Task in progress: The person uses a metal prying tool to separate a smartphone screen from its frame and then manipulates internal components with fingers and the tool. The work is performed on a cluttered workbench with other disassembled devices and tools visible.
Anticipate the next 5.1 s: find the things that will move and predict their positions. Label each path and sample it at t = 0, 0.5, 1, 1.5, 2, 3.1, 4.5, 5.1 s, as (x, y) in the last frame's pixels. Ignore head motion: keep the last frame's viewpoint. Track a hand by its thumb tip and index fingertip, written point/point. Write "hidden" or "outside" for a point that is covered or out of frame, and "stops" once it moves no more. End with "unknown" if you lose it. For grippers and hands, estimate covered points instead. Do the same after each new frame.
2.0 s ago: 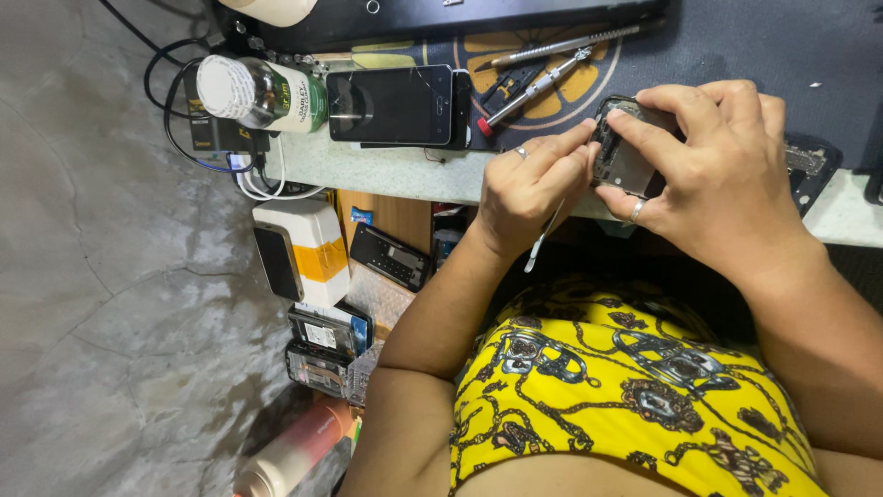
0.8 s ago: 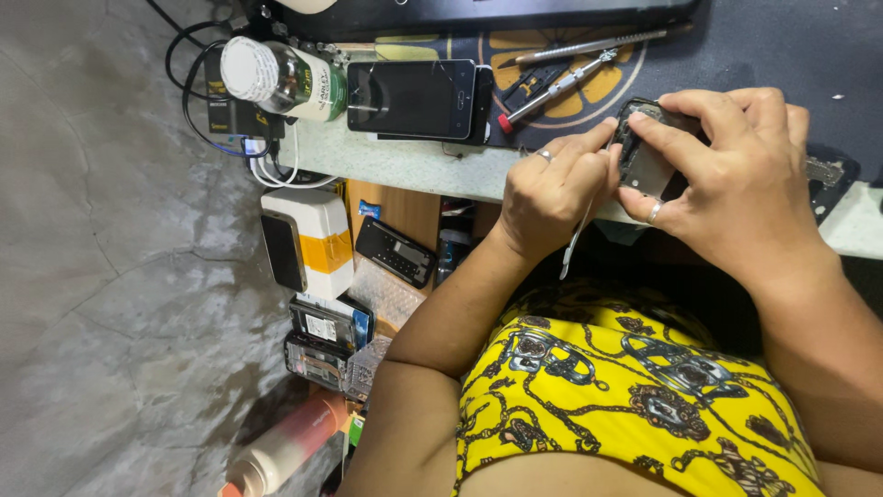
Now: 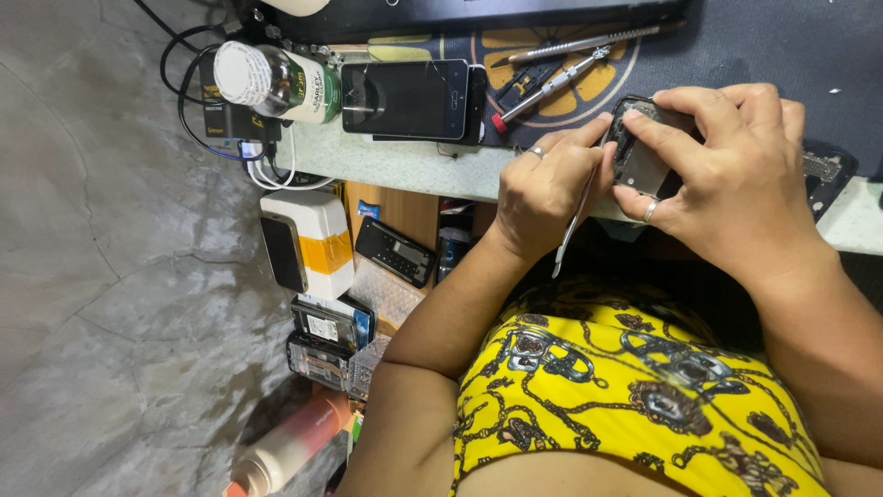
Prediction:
left hand: (609, 144)/(595, 148) (613, 146)/(600, 150) (607, 155)/(605, 141) (601, 160)/(608, 138) (601, 161)/(606, 140) (604, 160)/(607, 142) (609, 158)/(618, 131) (607, 152)/(615, 134)

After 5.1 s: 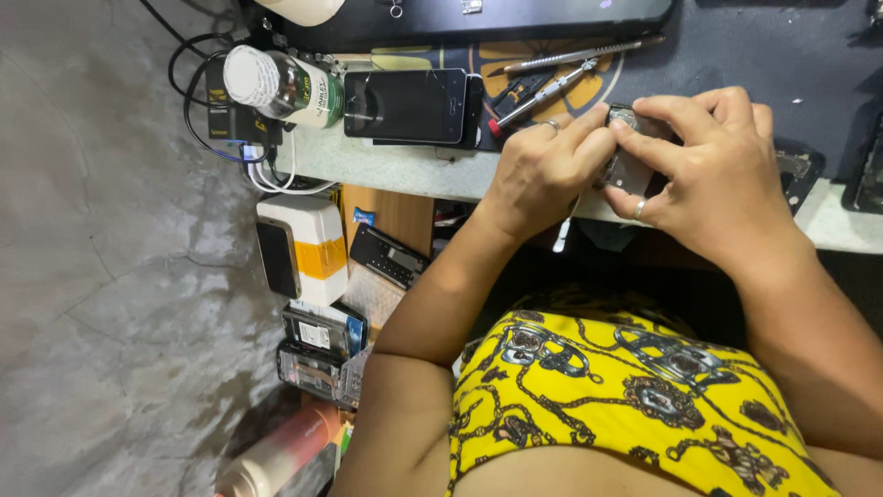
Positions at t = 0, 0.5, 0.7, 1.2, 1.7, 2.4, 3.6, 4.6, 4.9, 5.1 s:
opened smartphone frame: (657, 170) (653, 165) (650, 166) (649, 170) (651, 174) (654, 172) (651, 172) (682, 179) (681, 178) (678, 173)
flat metal prying tool: (575, 206) (552, 215) (555, 203) (559, 202) (582, 205) (584, 205) (541, 232) (596, 205) (590, 207) (587, 203)
left hand: (594, 153)/(601, 136) (591, 157)/(589, 147) (592, 154)/(578, 157) (590, 149)/(573, 160) (592, 156)/(593, 146) (595, 160)/(598, 145) (592, 146)/(582, 146) (605, 154)/(587, 166) stops
right hand: (615, 194)/(618, 132) (613, 195)/(615, 128) (613, 196)/(614, 131) (611, 197)/(615, 133) (613, 195)/(615, 131) (614, 193)/(618, 129) (613, 197)/(617, 129) (632, 111)/(623, 107) (625, 114)/(625, 108) (630, 107)/(628, 104)

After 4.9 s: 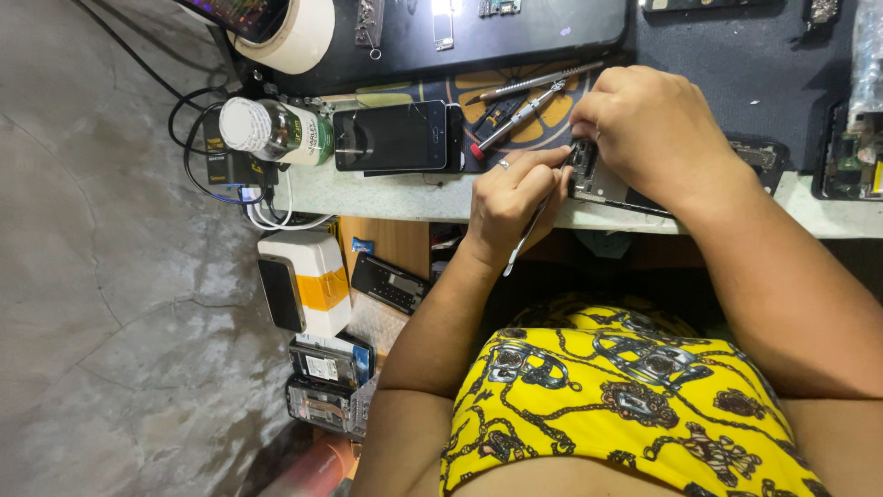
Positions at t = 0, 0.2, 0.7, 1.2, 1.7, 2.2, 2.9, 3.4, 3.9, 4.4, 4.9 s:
opened smartphone frame: (644, 185) (641, 180) (637, 182) (645, 163) (617, 173) (617, 169) (658, 153) (676, 156) (632, 150) (603, 173) (603, 176)
flat metal prying tool: (534, 221) (533, 217) (526, 220) (514, 219) (432, 195) (554, 114) (543, 90) stops
silver round-handled craft knife: (537, 83) (537, 83) (537, 83) (537, 83) (537, 83) (537, 83) (552, 78) (468, 117) (458, 183) (504, 230) (511, 225)
left hand: (567, 169)/(551, 180) (566, 169)/(550, 181) (563, 168)/(548, 179) (559, 170)/(542, 181) (481, 169)/(469, 167) (517, 136)/(516, 128) (493, 105)/(489, 90) (492, 154)/(483, 134) (503, 167)/(481, 161) (536, 174)/(526, 171) (541, 161)/(531, 165)
right hand: (586, 129)/(585, 124) (590, 122)/(588, 120) (584, 117)/(595, 119) (604, 264)/(628, 219) (629, 217)/(593, 173) (606, 223)/(562, 159) (524, 205)/(525, 127) (521, 217)/(522, 131) (572, 226)/(563, 139) (583, 211)/(583, 140) (586, 213)/(583, 143)

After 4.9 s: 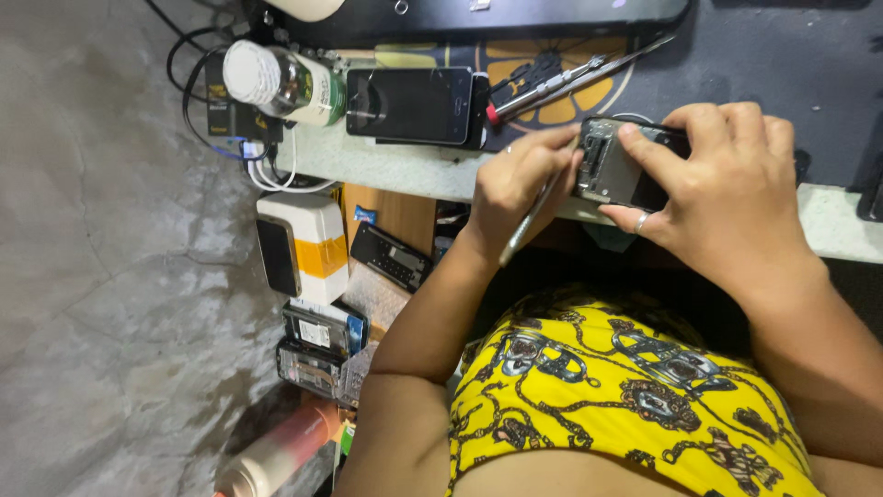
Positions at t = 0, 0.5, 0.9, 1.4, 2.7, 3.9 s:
silver round-handled craft knife: (531, 213) (539, 220) (558, 234) (561, 239) (549, 240) (553, 238)
left hand: (578, 150)/(567, 153) (577, 157)/(566, 161) (579, 167)/(576, 161) (584, 165)/(579, 170) (574, 180)/(578, 160) (570, 182)/(575, 162)

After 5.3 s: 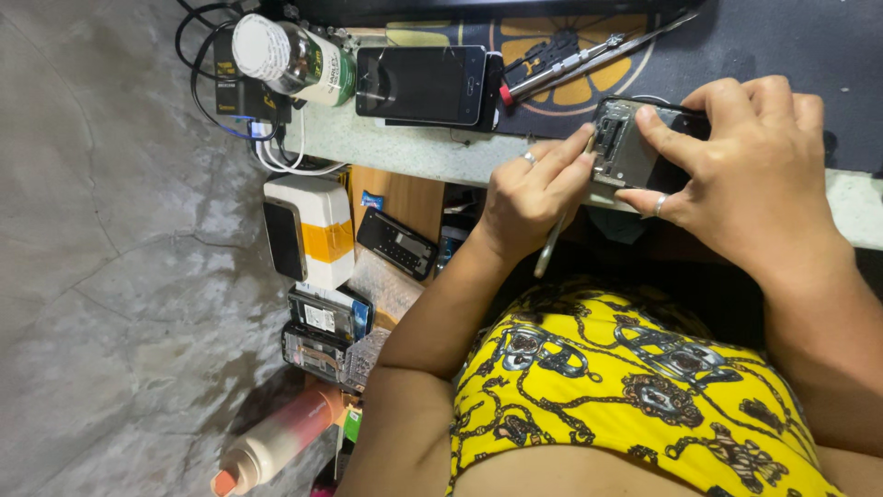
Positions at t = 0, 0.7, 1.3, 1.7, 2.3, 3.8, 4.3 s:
opened smartphone frame: (662, 156) (662, 155) (662, 157) (661, 160) (662, 159) (683, 139) (682, 141)
silver round-handled craft knife: (556, 231) (554, 220) (562, 204) (557, 205) (551, 214) (556, 207) (546, 204)
left hand: (581, 169)/(585, 153) (584, 158)/(587, 147) (589, 146)/(588, 136) (589, 143)/(588, 134) (585, 150)/(588, 141) (586, 145)/(585, 140) (589, 139)/(584, 139)
right hand: (633, 202)/(644, 120) (633, 202)/(644, 122) (633, 202)/(642, 122) (634, 202)/(642, 123) (636, 203)/(644, 124) (664, 192)/(650, 121) (663, 191)/(654, 118)

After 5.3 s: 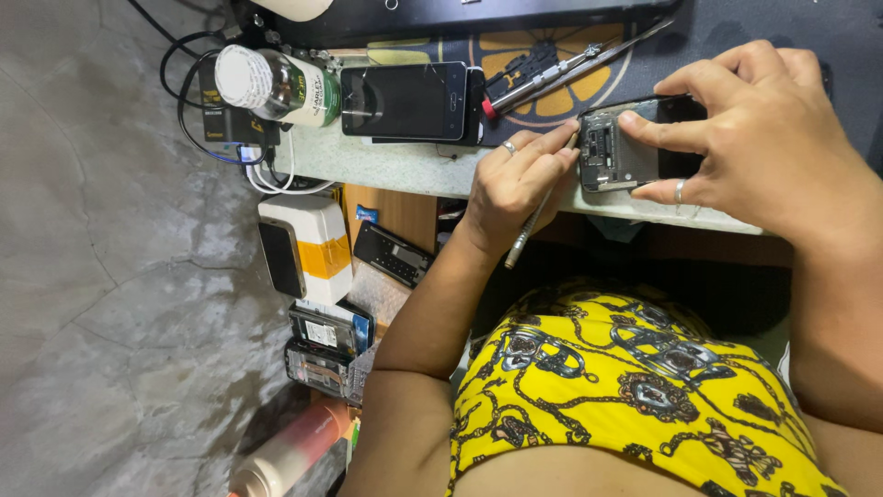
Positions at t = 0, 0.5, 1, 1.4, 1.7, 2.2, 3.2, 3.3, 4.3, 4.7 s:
silver round-handled craft knife: (534, 215) (536, 215) (533, 217) (533, 217) (533, 214) (530, 225) (518, 212) (514, 211) (521, 200) (522, 199)
right hand: (648, 196)/(634, 127) (649, 197)/(633, 127) (650, 200)/(636, 129) (652, 201)/(637, 130) (652, 198)/(638, 131) (661, 203)/(639, 136) (666, 209)/(644, 141) stops

